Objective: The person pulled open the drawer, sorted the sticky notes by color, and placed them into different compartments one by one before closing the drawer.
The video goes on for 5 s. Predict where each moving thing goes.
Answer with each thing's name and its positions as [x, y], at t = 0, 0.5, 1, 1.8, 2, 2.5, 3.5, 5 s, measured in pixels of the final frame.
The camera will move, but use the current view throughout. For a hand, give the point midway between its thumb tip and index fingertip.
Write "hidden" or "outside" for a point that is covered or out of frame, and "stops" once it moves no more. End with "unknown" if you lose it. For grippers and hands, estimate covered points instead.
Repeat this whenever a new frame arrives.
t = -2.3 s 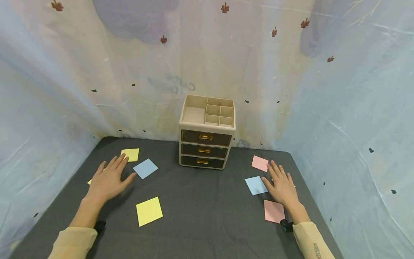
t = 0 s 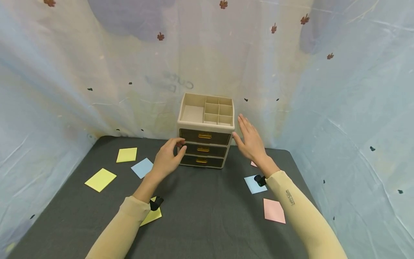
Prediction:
smoky transparent drawer with gold handle: [205, 137] [205, 137] [205, 137] [205, 136] [205, 136] [205, 137] [205, 140] [205, 149]
left hand: [183, 144] [192, 144] [197, 140] [200, 136] [201, 136] [201, 137] [200, 144] [200, 156]

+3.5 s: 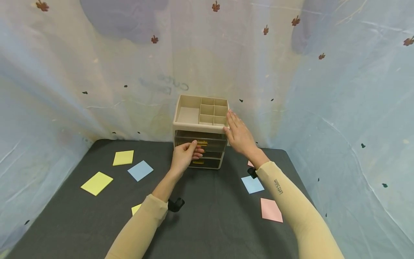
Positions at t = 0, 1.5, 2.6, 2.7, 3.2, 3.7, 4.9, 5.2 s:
smoky transparent drawer with gold handle: [201, 141] [201, 149] [199, 155] stops
left hand: [196, 145] [196, 157] [194, 166] [194, 166] [194, 166] [194, 168] [171, 188] [160, 197]

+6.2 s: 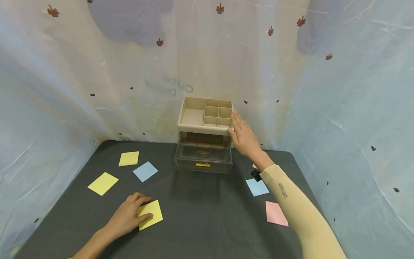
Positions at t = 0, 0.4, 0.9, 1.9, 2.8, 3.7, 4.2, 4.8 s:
yellow sticky note pad: [150, 214] [149, 215] [150, 214] [151, 215] [155, 208] [164, 190] [171, 182] [183, 170]
left hand: [148, 209] [147, 213] [148, 214] [150, 211] [152, 198] [158, 181] [165, 172] [177, 160]

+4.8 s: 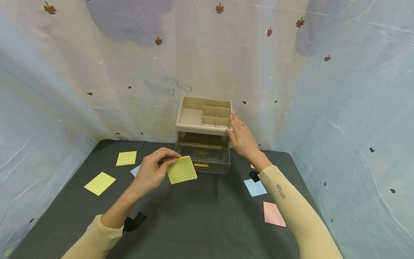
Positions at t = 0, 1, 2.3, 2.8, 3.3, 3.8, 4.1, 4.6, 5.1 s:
yellow sticky note pad: [181, 170] [203, 149] [215, 157] [215, 160] stops
left hand: [175, 160] [196, 140] [215, 148] [214, 151] stops

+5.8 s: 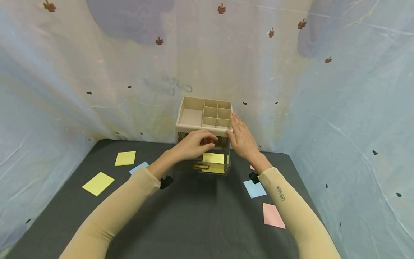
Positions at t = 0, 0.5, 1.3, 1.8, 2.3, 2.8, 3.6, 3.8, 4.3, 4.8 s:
left hand: [213, 143] [204, 137] [176, 127] [156, 129] [137, 132] [123, 138] [118, 150] [117, 152] [118, 157] [118, 158]

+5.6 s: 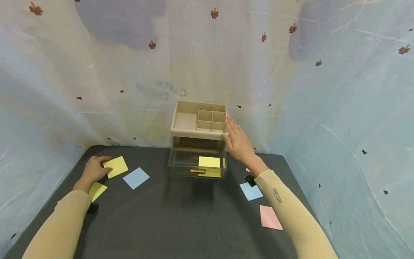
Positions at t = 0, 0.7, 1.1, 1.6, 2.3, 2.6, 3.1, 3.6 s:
yellow sticky note pad: [116, 167] [116, 167] [116, 165] [120, 160] [130, 151] [134, 149] [139, 145] [146, 139]
left hand: [107, 164] [104, 160] [106, 159] [108, 154] [117, 145] [121, 142] [126, 138] [132, 133]

